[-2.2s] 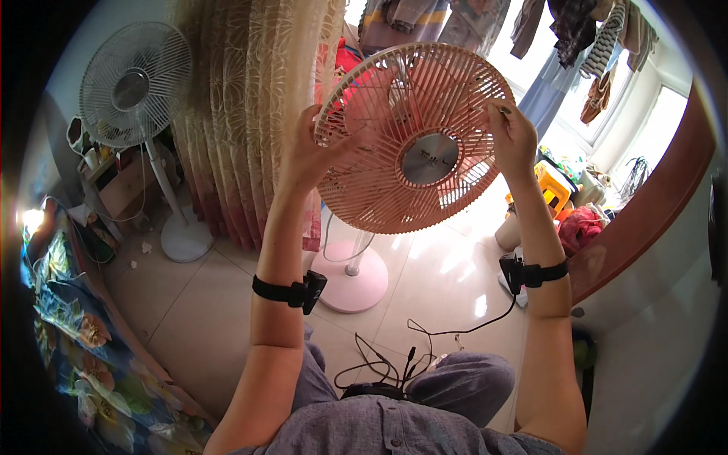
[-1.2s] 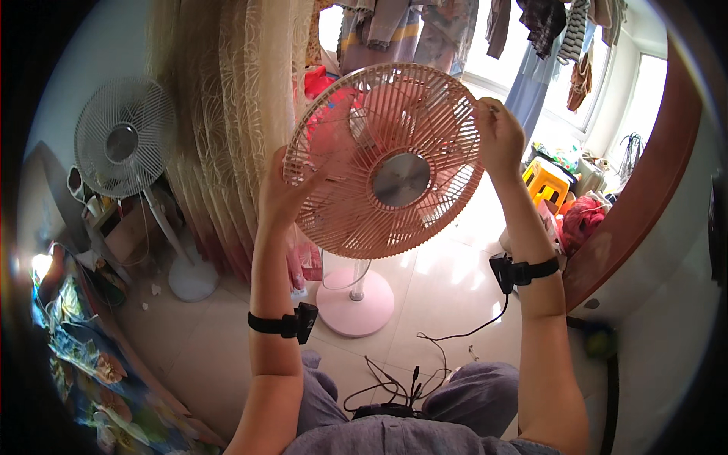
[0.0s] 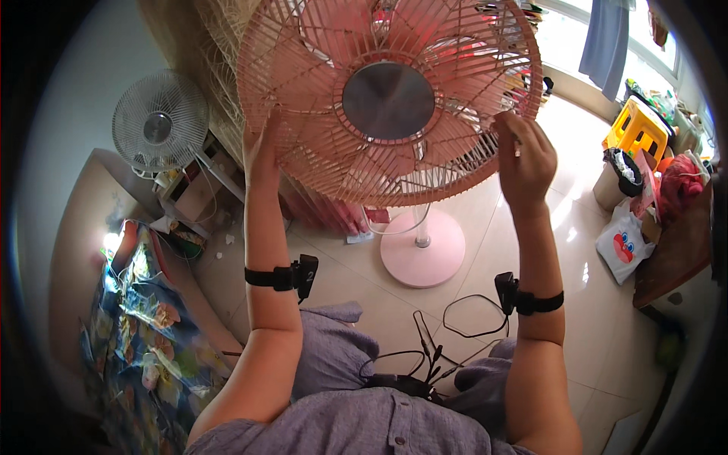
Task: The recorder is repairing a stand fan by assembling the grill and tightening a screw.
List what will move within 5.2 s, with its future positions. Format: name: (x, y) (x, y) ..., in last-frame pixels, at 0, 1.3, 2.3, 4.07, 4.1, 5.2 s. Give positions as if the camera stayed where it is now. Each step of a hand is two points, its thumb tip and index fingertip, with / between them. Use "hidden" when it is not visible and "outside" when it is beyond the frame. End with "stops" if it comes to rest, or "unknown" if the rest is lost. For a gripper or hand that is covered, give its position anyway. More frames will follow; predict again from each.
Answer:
pink stand fan: (389, 108) (404, 111) (406, 109) (397, 115) (397, 116) (405, 112)
small thin white-tipped tool: (506, 123) (467, 162) (459, 175) (412, 187) (415, 187) (477, 191)
right hand: (499, 124)/(501, 117) (468, 169)/(468, 166) (460, 184)/(455, 176) (414, 202)/(405, 195) (423, 199)/(415, 190) (495, 195)/(489, 190)

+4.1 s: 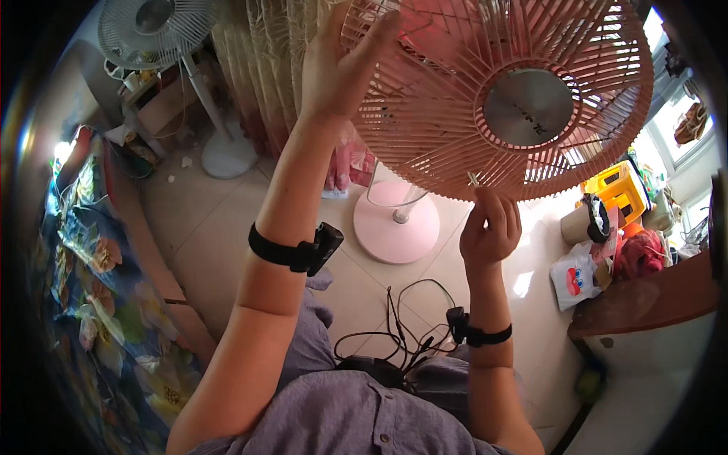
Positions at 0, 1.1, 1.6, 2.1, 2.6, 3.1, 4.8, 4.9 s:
pink stand fan: (505, 111) (521, 107) (529, 112) (524, 106) (520, 100) (527, 99) (499, 79) (501, 78)
small thin white-tipped tool: (474, 183) (525, 210) (536, 208) (575, 203) (582, 201) (637, 154) (437, 95) (434, 85)
left hand: (376, 12)/(357, 5) (341, 15)/(333, 3) (338, 9)/outside unknown
right hand: (477, 198)/(476, 188) (540, 221)/(535, 213) (549, 216)/(541, 212) (584, 215)/(578, 206) (592, 208)/(586, 200) (641, 162)/(636, 153) (452, 110)/(449, 97) (445, 100)/(443, 85)

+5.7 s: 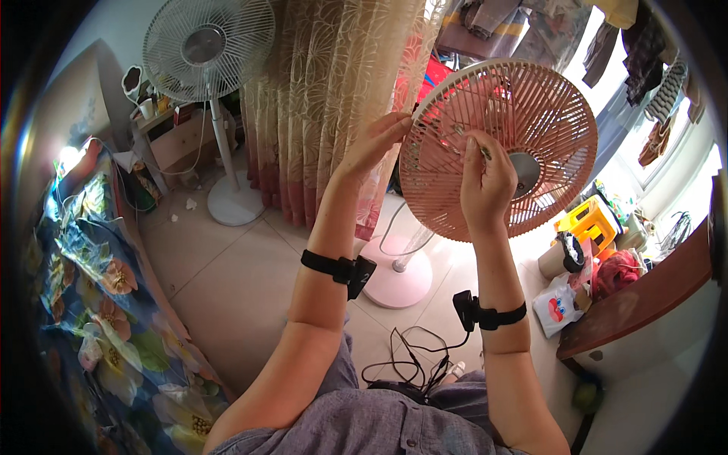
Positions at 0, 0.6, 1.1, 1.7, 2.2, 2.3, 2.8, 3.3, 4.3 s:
pink stand fan: (505, 148) (494, 154) (494, 154) (491, 166) (489, 171) (485, 171) (447, 160) (414, 141) (425, 134)
small thin white-tipped tool: (466, 135) (465, 177) (467, 165) (440, 191) (419, 214) (428, 222) (542, 249) (498, 234) (491, 242)
left hand: (407, 117)/(415, 120) (347, 104)/(364, 96) (374, 114)/(370, 126) (396, 131)/(397, 120) (396, 143)/(396, 123) (392, 144)/(392, 124) (379, 219)/(374, 225) (420, 224)/(407, 218) (437, 195)/(430, 183)
right hand: (472, 143)/(470, 136) (481, 180)/(471, 177) (469, 171)/(464, 166) (444, 202)/(445, 194) (423, 224)/(426, 216) (432, 228)/(435, 223) (546, 255)/(542, 250) (505, 235)/(500, 234) (499, 243)/(494, 242)

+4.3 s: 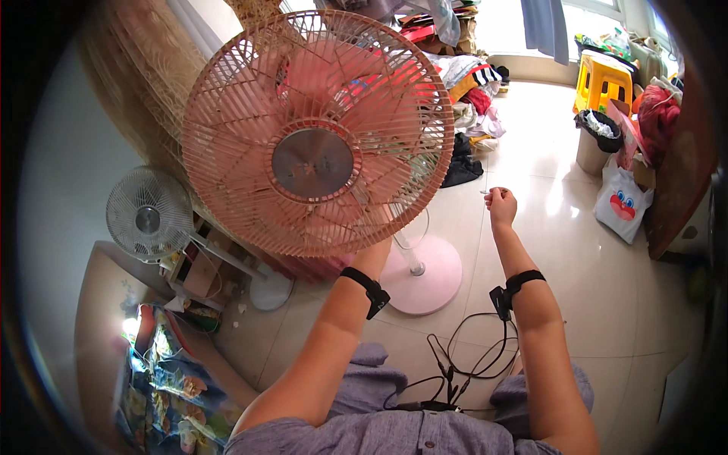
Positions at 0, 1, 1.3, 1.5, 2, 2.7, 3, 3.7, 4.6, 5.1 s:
pink stand fan: (318, 157) (312, 140) (323, 138) (332, 134) (338, 130) (327, 162) (325, 179) (292, 181) stops
small thin white-tipped tool: (486, 193) (464, 209) (466, 212) (466, 216) (463, 217) (459, 220) (465, 212) (375, 204) (234, 130) (206, 147)
left hand: (388, 192)/(376, 185) (388, 191)/(367, 185) (385, 204)/(378, 192) (384, 216)/(385, 196) (398, 216)/(393, 207) (402, 266)/(400, 255) (402, 280)/(400, 268) (280, 195)/(281, 190) (283, 186)/(285, 176) (281, 186)/(283, 174)
right hand: (495, 188)/(491, 191) (473, 205)/(469, 207) (475, 208)/(471, 209) (474, 213)/(470, 214) (470, 214)/(467, 215) (470, 216)/(465, 217) (474, 208)/(469, 210) (393, 214)/(377, 211) (235, 135)/(239, 131) (209, 150)/(208, 147)

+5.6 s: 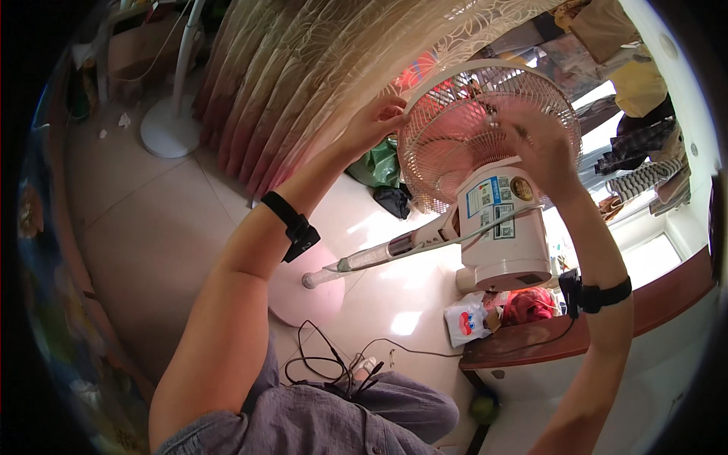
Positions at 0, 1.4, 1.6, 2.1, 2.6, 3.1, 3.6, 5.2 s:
small thin white-tipped tool: (503, 118) (401, 237) (421, 184) (440, 170) (437, 160) (440, 155) (434, 134) (442, 160)
right hand: (505, 129)/(501, 119) (405, 253)/(404, 239) (417, 194)/(420, 181) (435, 184)/(439, 174) (427, 174)/(435, 159) (430, 169)/(439, 156) (431, 156)/(437, 139) (443, 172)/(447, 163)

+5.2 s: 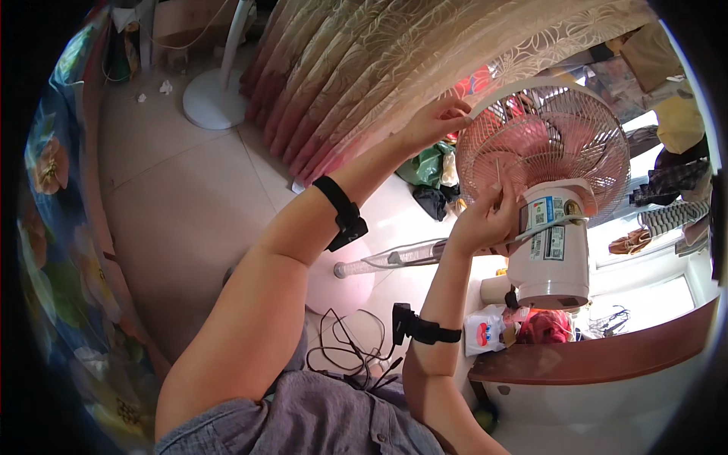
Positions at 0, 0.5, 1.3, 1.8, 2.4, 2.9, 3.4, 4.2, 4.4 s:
small thin white-tipped tool: (499, 173) (444, 169) (473, 195) (486, 206) (469, 190) (479, 207) (465, 209) (451, 205) (448, 188)
right hand: (499, 184)/(503, 177) (437, 176)/(432, 175) (472, 196)/(467, 196) (480, 209)/(474, 208) (468, 194)/(463, 193) (477, 209)/(476, 208) (459, 212)/(455, 213) (445, 205)/(444, 205) (443, 190)/(442, 193)

